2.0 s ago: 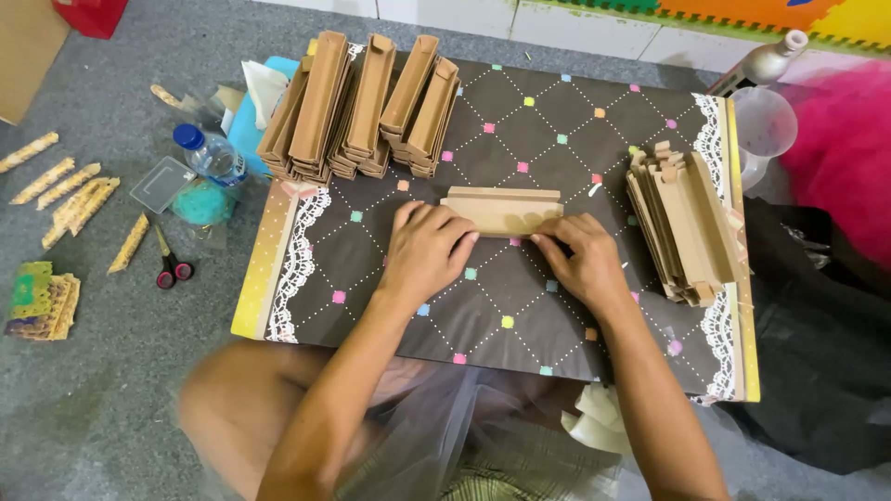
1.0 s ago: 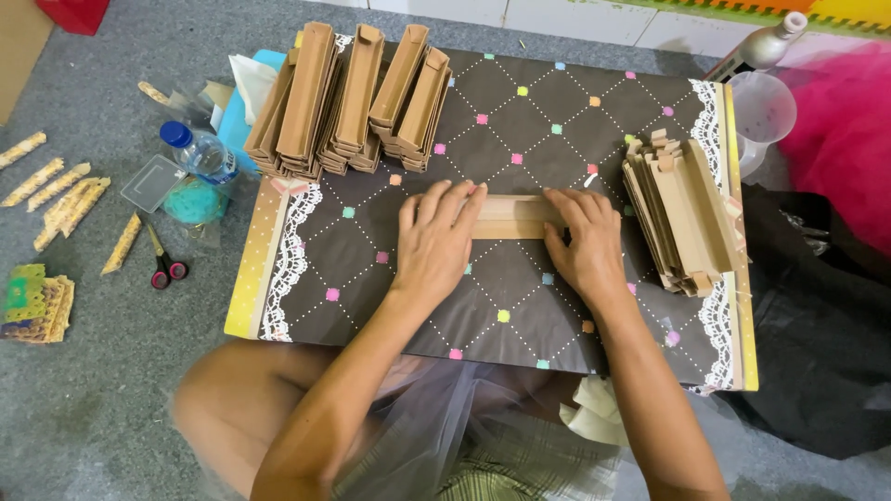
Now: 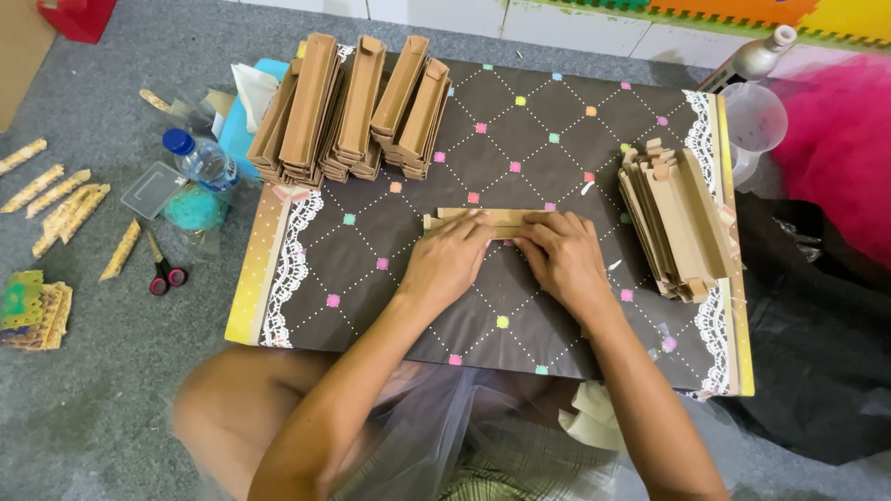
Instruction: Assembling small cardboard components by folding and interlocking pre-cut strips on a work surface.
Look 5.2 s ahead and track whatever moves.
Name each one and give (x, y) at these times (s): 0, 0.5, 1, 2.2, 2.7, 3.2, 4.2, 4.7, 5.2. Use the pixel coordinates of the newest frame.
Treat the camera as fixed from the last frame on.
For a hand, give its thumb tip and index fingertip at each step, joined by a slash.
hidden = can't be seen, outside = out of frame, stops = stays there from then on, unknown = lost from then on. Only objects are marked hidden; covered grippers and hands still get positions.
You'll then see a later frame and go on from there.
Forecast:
brown cardboard tray piece: (503, 224) (496, 223) (497, 225) (503, 256) (503, 262) (502, 275) (546, 237) (500, 219) (508, 255)
left hand: (485, 241)/(491, 232) (484, 237)/(492, 231) (485, 232)/(487, 227) (507, 242)/(507, 201) (502, 248)/(511, 204) (503, 253)/(512, 208) (492, 233)/(500, 201) (472, 260)/(483, 229) (505, 263)/(508, 233)
right hand: (519, 241)/(520, 234) (514, 222)/(514, 212) (507, 231)/(509, 224) (515, 219)/(520, 201) (517, 216)/(519, 195) (520, 215)/(516, 213) (513, 239)/(513, 218) (546, 202)/(553, 195) (522, 222)/(531, 200)

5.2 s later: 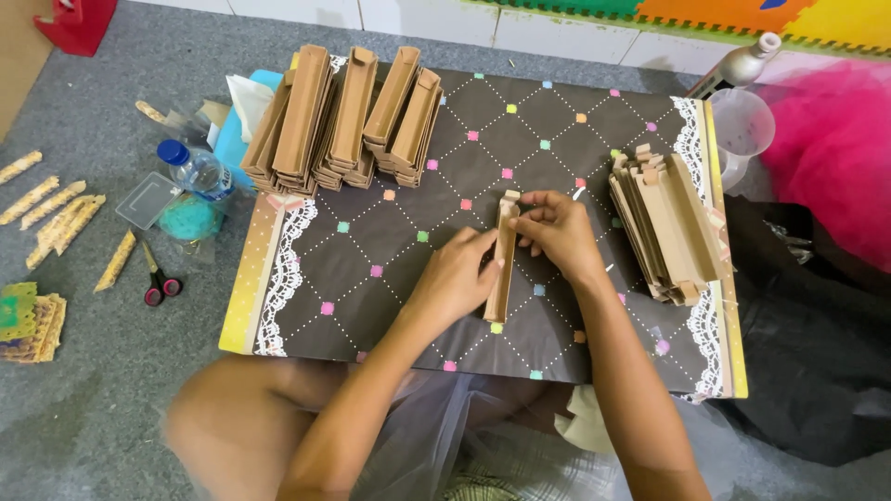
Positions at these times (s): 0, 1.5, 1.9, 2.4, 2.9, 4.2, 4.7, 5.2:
brown cardboard tray piece: (501, 259) (499, 279) (508, 280) (517, 277) (499, 280) (458, 162) (398, 81) (399, 77)
left hand: (497, 266)/(500, 237) (503, 259)/(506, 218) (491, 245)/(505, 219) (486, 271)/(494, 249) (461, 288)/(454, 288) (418, 208)/(426, 203) (377, 117)/(381, 112) (376, 113)/(378, 105)
right hand: (514, 226)/(523, 204) (509, 230)/(510, 223) (511, 226)/(506, 218) (514, 285)/(510, 267) (534, 293)/(533, 286) (545, 275)/(569, 235) (554, 273)/(559, 253) (553, 273)/(557, 257)

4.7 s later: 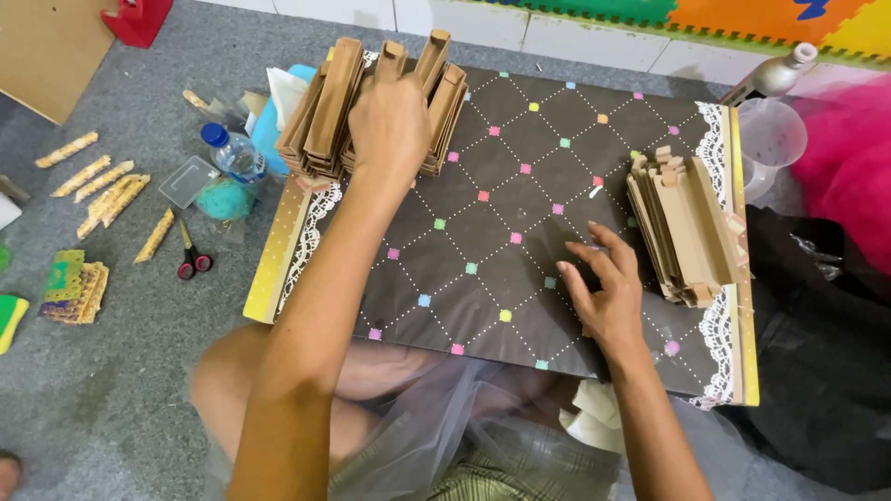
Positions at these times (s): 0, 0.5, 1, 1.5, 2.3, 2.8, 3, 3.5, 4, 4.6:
brown cardboard tray piece: (693, 227) (693, 227) (693, 227) (693, 227) (691, 219) (673, 208) (539, 252) (525, 257) (529, 257) (531, 250)
left hand: (403, 106)/(407, 102) (402, 103)/(405, 96) (430, 88)/(410, 96) (493, 126)/(476, 115) (567, 316)/(575, 298) (561, 290)/(575, 263) (530, 280)/(540, 253) (517, 302)/(510, 266) (503, 291)/(496, 264) (492, 270)/(489, 266)
right hand: (564, 265)/(570, 246) (563, 265)/(568, 250) (562, 265)/(568, 250) (564, 263)/(570, 248) (678, 260)/(684, 265) (671, 262)/(665, 263) (558, 280)/(554, 278) (544, 290)/(551, 278) (559, 294)/(579, 280) (560, 276)/(560, 271)

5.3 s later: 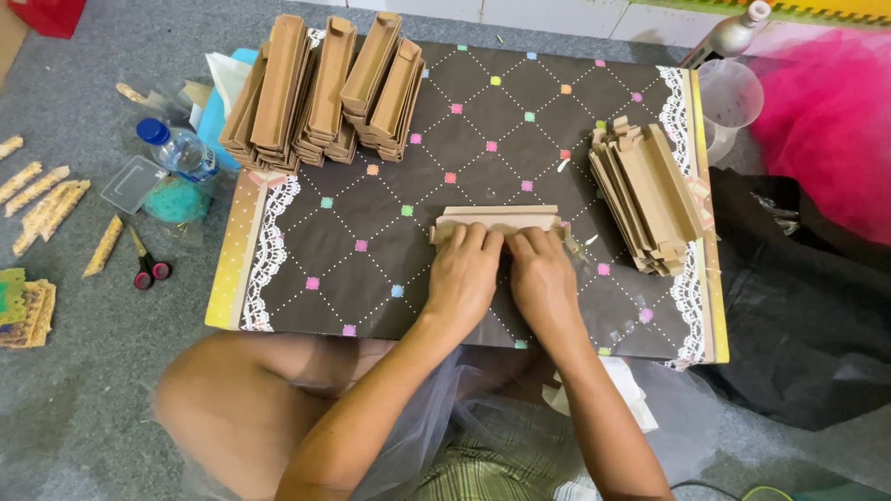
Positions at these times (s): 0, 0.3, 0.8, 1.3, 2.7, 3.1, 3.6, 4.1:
left hand: (488, 254)/(492, 245) (478, 243)/(474, 235) (473, 241)/(483, 201) (486, 245)/(494, 228) (476, 243)/(477, 247) (470, 249)/(476, 249) (474, 242)/(482, 242) (491, 247)/(500, 244)
right hand: (519, 251)/(510, 246) (532, 240)/(524, 238) (523, 244)/(532, 196) (515, 244)/(500, 228) (514, 243)/(520, 232) (516, 235)/(517, 226) (506, 247)/(504, 238) (514, 256)/(508, 248)

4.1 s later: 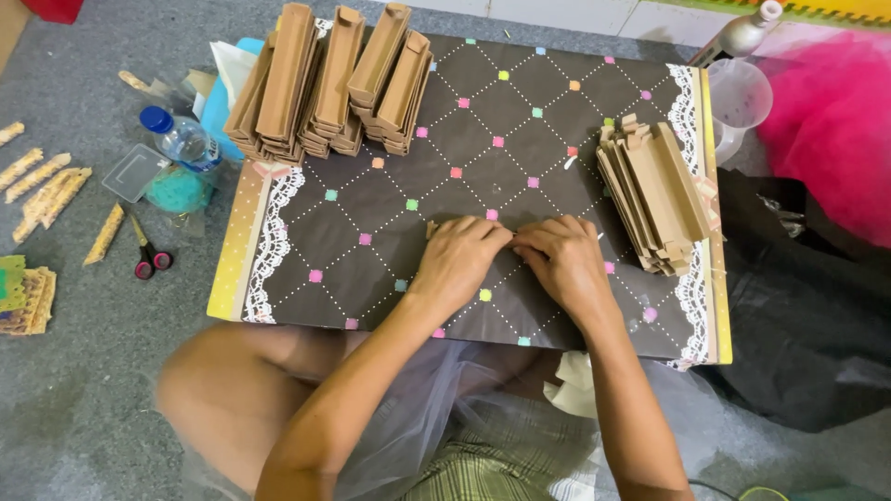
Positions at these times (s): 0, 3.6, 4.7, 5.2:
white tissue: (574, 387) (628, 453) (803, 407) (784, 425)
right hand: (520, 253)/(514, 245) outside (805, 410)/(835, 391) (786, 421)/(814, 417)

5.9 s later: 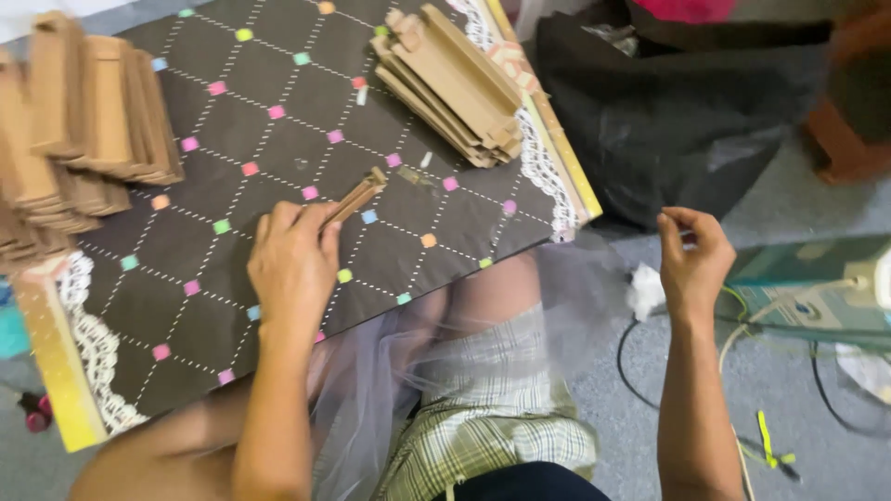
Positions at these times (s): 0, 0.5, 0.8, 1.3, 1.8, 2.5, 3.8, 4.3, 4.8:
brown cardboard tray piece: (338, 212) (327, 208) (328, 202) (353, 223) (355, 229) (372, 227) (364, 233) (377, 223) (366, 179)
left hand: (335, 227)/(334, 210) (332, 232)/(322, 215) (332, 219)/(325, 205) (337, 214)/(315, 161) (341, 213)/(314, 165) (360, 200)/(333, 161) (342, 211)/(319, 164) (321, 202)/(313, 168) (319, 207)/(300, 164)
right hand: (667, 217)/(665, 213) (362, 190)/(355, 177) (334, 182)/(342, 165) (336, 179)/(331, 161) (341, 176)/(327, 156) (354, 178)/(341, 151) (331, 179)/(331, 171) (320, 184)/(313, 169) (331, 202)/(312, 183)

